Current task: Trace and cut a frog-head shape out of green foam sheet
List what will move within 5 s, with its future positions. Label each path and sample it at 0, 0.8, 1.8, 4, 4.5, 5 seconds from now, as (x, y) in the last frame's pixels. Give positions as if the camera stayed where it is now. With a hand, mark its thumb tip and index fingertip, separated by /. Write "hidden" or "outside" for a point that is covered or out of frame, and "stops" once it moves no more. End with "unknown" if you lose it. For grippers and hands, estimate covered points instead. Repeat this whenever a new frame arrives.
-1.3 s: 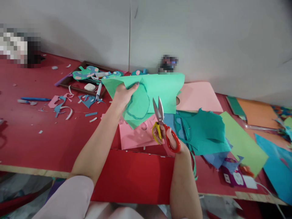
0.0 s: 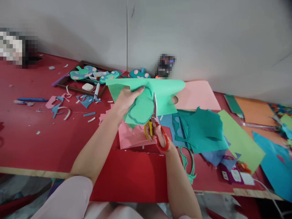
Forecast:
light green sheet with teal outline: (148, 99) (147, 99) (146, 103) (147, 105) hidden hidden
left hand: (145, 87)/(144, 86) (145, 86)/(144, 87) (142, 89)/(141, 88) (149, 95)/(142, 99) unknown
right hand: (160, 126)/(148, 130) (157, 126)/(148, 130) (153, 127)/(147, 130) stops

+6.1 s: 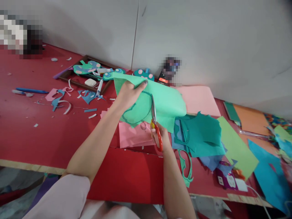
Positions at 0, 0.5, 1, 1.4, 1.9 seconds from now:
left hand: (148, 81)/(145, 85) (147, 82)/(145, 86) (146, 83)/(145, 82) (147, 82)/(146, 81) (144, 78)/(142, 79)

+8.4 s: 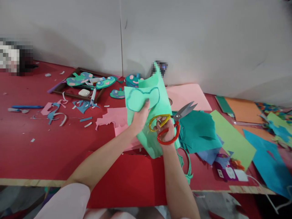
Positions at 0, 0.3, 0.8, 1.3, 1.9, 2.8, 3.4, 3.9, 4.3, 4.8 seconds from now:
scissors with red and yellow handles: (175, 119) (161, 119) (154, 113) (150, 121) (152, 120) (152, 117) stops
left hand: (147, 99)/(148, 94) (138, 93)/(144, 87) (134, 90)/(138, 88) (130, 88)/(135, 87) (131, 88)/(138, 87) (135, 99)/(147, 95) (134, 102)/(145, 100) (133, 103)/(144, 102) (133, 103)/(144, 103) (133, 102)/(141, 98)
right hand: (170, 118)/(163, 121) (162, 122)/(149, 123) (156, 111)/(144, 119) (155, 120)/(146, 131) (159, 119)/(148, 131) (156, 116)/(147, 126) (152, 115)/(143, 124) (151, 116)/(144, 126) stops

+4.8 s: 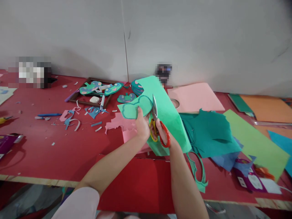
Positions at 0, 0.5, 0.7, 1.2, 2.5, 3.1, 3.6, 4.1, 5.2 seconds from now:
scissors with red and yellow handles: (156, 120) (156, 120) (156, 120) (156, 120) (159, 120) (158, 120) (156, 120) (155, 120) (145, 123)
left hand: (139, 106)/(146, 102) (138, 106)/(144, 102) (138, 106)/(144, 102) (139, 105)/(144, 100) (142, 105)/(141, 102) (142, 105)/(140, 102) (141, 103)/(139, 100) (141, 102)/(143, 101) unknown
right hand: (156, 120)/(152, 129) (156, 120)/(152, 129) (156, 121)/(153, 129) (156, 121)/(154, 130) (157, 122)/(157, 130) (155, 122)/(160, 130) (152, 123)/(156, 129) (153, 123)/(152, 128) (140, 128)/(143, 131)

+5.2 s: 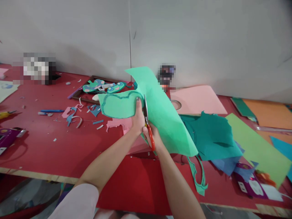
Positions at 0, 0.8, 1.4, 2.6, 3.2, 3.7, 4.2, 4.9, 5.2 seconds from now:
scissors with red and yellow handles: (147, 123) (151, 121) (148, 123) (174, 105) (173, 108) (191, 109) (190, 109) (160, 112) (157, 112)
light green sheet with teal outline: hidden (157, 112) (154, 111) (148, 117) (150, 117) (151, 115) (155, 126) stops
right hand: (141, 128)/(145, 131) (149, 126)/(150, 132) (146, 127)/(146, 133) (166, 105)/(171, 108) (166, 111)/(172, 115) (177, 109)/(182, 113) (185, 110)/(188, 113) (155, 108)/(153, 116) (153, 110)/(152, 118)

